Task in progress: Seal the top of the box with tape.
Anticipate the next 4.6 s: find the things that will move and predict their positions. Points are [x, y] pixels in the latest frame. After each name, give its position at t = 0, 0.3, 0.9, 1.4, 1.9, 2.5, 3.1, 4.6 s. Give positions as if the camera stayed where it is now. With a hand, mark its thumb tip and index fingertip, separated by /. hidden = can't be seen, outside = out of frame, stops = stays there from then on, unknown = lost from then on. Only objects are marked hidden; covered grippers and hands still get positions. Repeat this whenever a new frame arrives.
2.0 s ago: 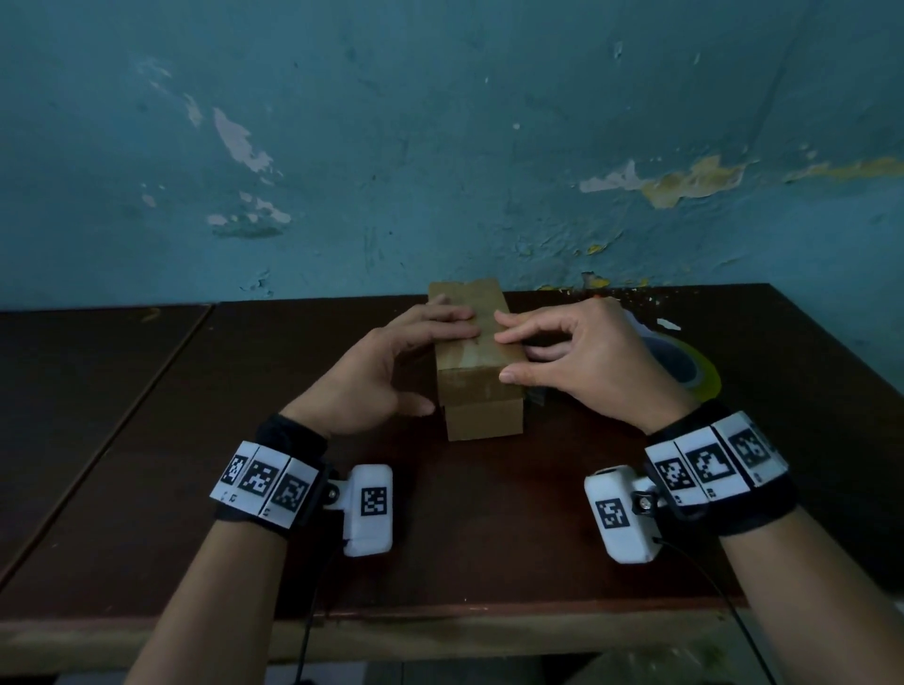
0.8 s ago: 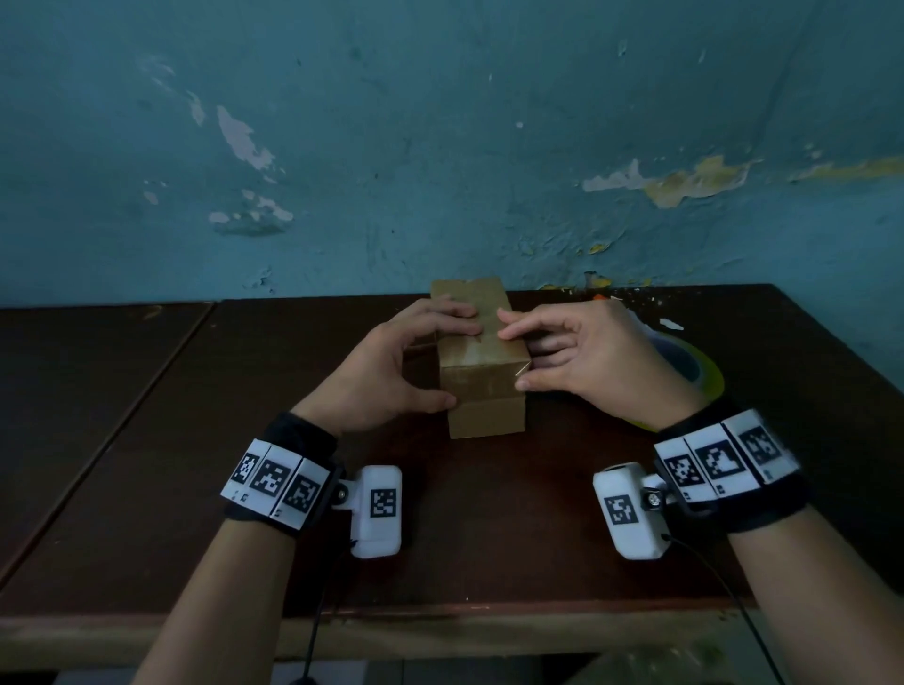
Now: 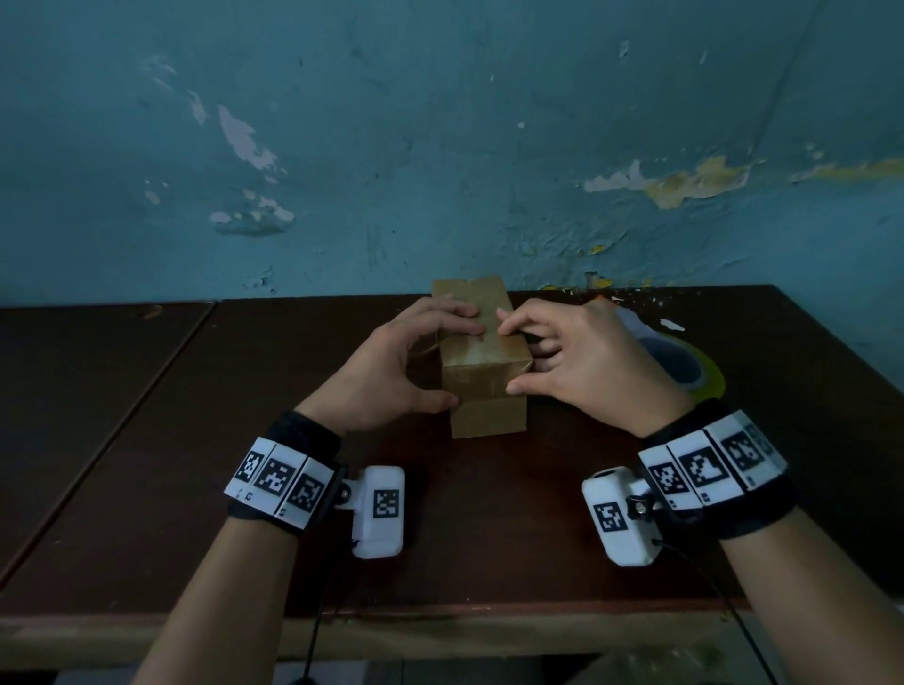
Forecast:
small brown cardboard box: [480, 356] [481, 357] [460, 360] [464, 347] [450, 340] [462, 338] [479, 367] [488, 376]
orange tape dispenser with roll: [679, 364] [679, 364] [679, 364] [679, 364] [679, 364] [679, 364] [679, 364] [549, 304]
left hand: [455, 401]/[478, 329] [454, 404]/[477, 330] [438, 366]/[468, 338] [484, 368]/[454, 311] [388, 339]/[412, 317] [448, 336]/[413, 286] [462, 415]/[489, 315] [421, 296]/[444, 308]
right hand: [509, 393]/[501, 334] [512, 371]/[500, 328] [493, 379]/[487, 340] [516, 329]/[512, 316] [531, 313]/[526, 309] [519, 346]/[529, 292] [552, 324]/[564, 328] [606, 284]/[588, 313]

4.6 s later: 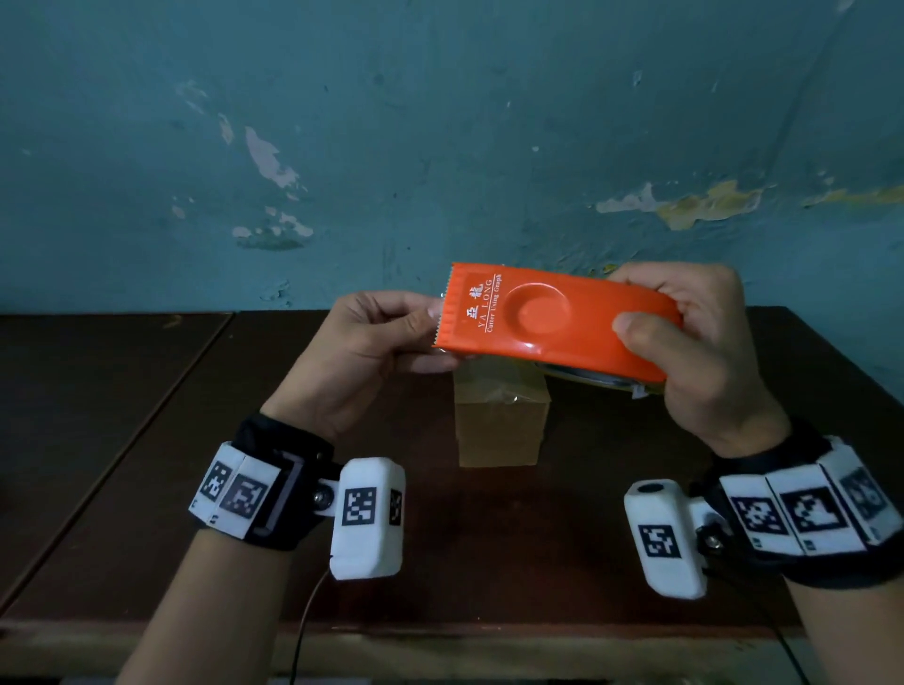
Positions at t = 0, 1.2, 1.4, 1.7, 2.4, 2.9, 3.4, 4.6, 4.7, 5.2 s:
orange tape dispenser with roll: [562, 325] [553, 339] [555, 340] [558, 340] [618, 337] [646, 338] [658, 338] [686, 352] [688, 356] [695, 345]
strip of clear tape: hidden hidden hidden hidden [438, 337] [436, 335] [446, 338] [459, 343] [470, 344] [519, 339]
left hand: [436, 314]/[458, 326] [443, 326]/[446, 337] [442, 325]/[443, 334] [434, 321]/[441, 328] [399, 320]/[394, 327] [363, 318]/[348, 326] [366, 310]/[356, 330] [370, 306]/[345, 323] [388, 303]/[366, 319] [474, 314]/[455, 323]
right hand: [619, 307]/[601, 335] [597, 310]/[589, 344] [590, 312]/[588, 342] [585, 314]/[585, 341] [660, 304]/[668, 345] [678, 309]/[699, 348] [685, 301]/[695, 346] [687, 335]/[714, 358] [682, 339]/[711, 358] [647, 307]/[707, 344]

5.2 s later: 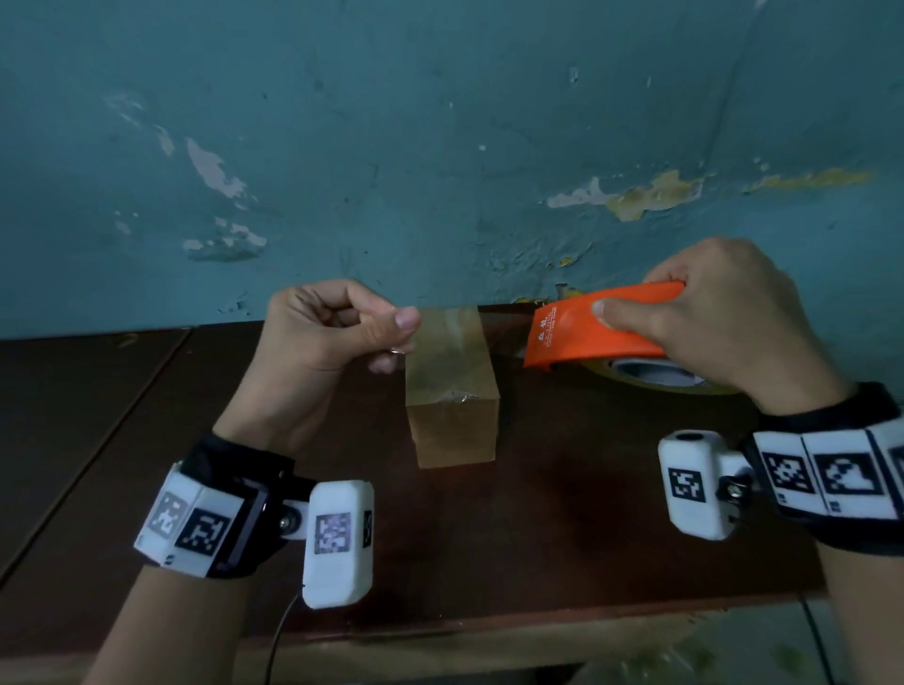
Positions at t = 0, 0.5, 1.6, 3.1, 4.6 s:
orange tape dispenser with roll: [629, 335] [622, 342] [598, 403] [583, 430] [583, 430]
strip of clear tape: [463, 339] [452, 348] [443, 357] [461, 346] [437, 392]
left hand: [412, 318]/[394, 328] [430, 328]/[415, 330] [435, 307]/[420, 314] [454, 311]/[446, 315] [367, 378]/[359, 380]
right hand: [586, 300]/[646, 332] [592, 286]/[654, 326] [548, 402]/[599, 384] [497, 310]/[452, 368] [498, 381]/[516, 395]

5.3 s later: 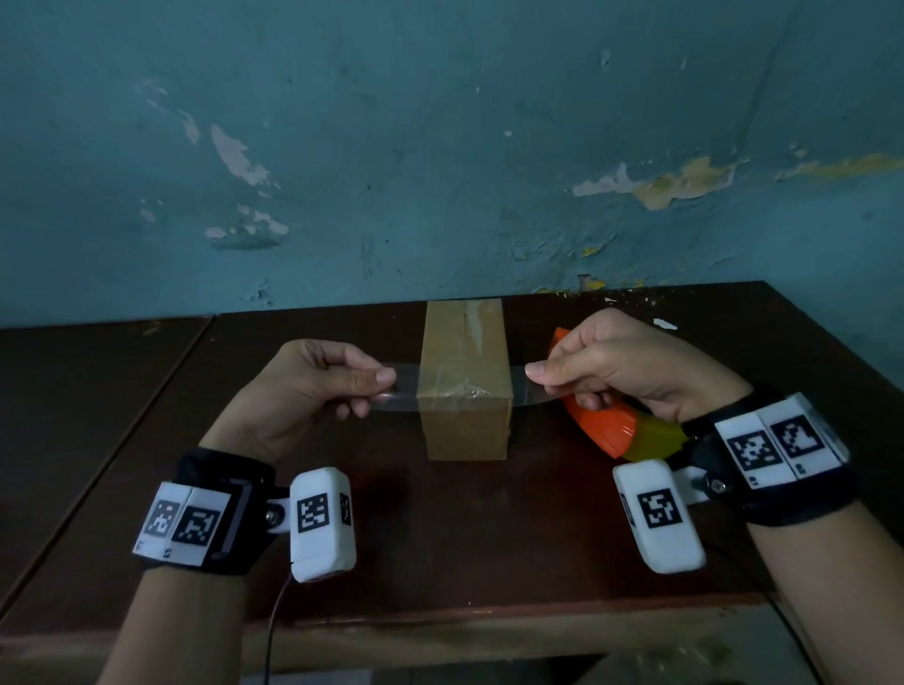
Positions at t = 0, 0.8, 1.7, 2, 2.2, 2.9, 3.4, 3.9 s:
left hand: [392, 380]/[390, 377] [375, 377]/[375, 379] [382, 394]/[383, 391] [411, 402]/[401, 404] [413, 407]/[413, 411] [415, 403]/[416, 410] [413, 430]/[413, 405] [386, 354]/[375, 339]
right hand: [522, 376]/[550, 395] [515, 373]/[539, 394] [514, 379]/[538, 400] [506, 378]/[530, 403] [508, 380]/[528, 404] [499, 382]/[523, 390] [500, 414]/[519, 394] [504, 367]/[526, 366]

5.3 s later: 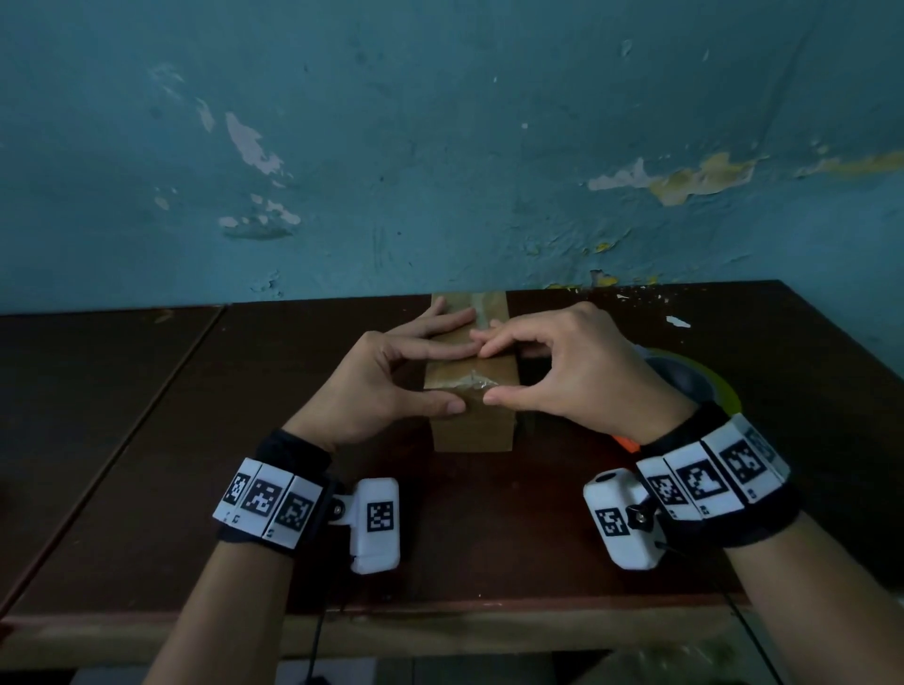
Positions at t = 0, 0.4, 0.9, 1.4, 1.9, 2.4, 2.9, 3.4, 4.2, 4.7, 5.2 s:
left hand: [458, 409]/[473, 345] [455, 409]/[473, 346] [424, 392]/[457, 344] [430, 417]/[456, 344] [444, 422]/[465, 345] [453, 428]/[464, 340] [455, 421]/[462, 339] [456, 422]/[463, 340] [457, 421]/[462, 342] [457, 424]/[463, 344] [463, 410]/[465, 343]
right hand: [484, 397]/[481, 350] [490, 404]/[480, 348] [492, 403]/[481, 347] [512, 369]/[480, 348] [520, 367]/[482, 348] [545, 392]/[480, 353] [509, 411]/[480, 349] [495, 423]/[471, 347] [479, 410]/[472, 348] [481, 420]/[472, 352] [473, 421]/[470, 352]

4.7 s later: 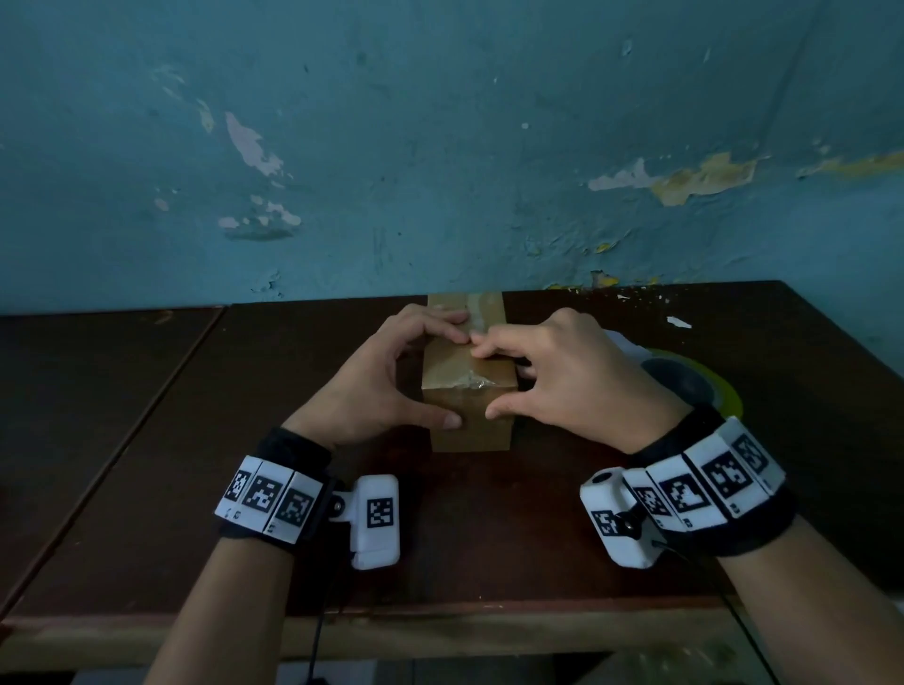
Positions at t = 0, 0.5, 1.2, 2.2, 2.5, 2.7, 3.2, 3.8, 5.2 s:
small brown cardboard box: [469, 371] [468, 372] [469, 371] [468, 371] [468, 372] [469, 373] [469, 372] [469, 372] [456, 349]
left hand: [457, 425]/[463, 345] [463, 411]/[465, 343] [469, 410]/[463, 345] [468, 378]/[466, 347] [463, 361]/[467, 347] [466, 355]/[467, 345] [432, 433]/[463, 351] [414, 330]/[419, 304] [388, 305]/[409, 322]
right hand: [481, 421]/[472, 353] [473, 422]/[470, 353] [485, 408]/[474, 352] [473, 382]/[472, 351] [477, 372]/[473, 355] [480, 365]/[474, 355] [482, 367]/[474, 349] [475, 406]/[472, 350] [534, 339]/[524, 323]

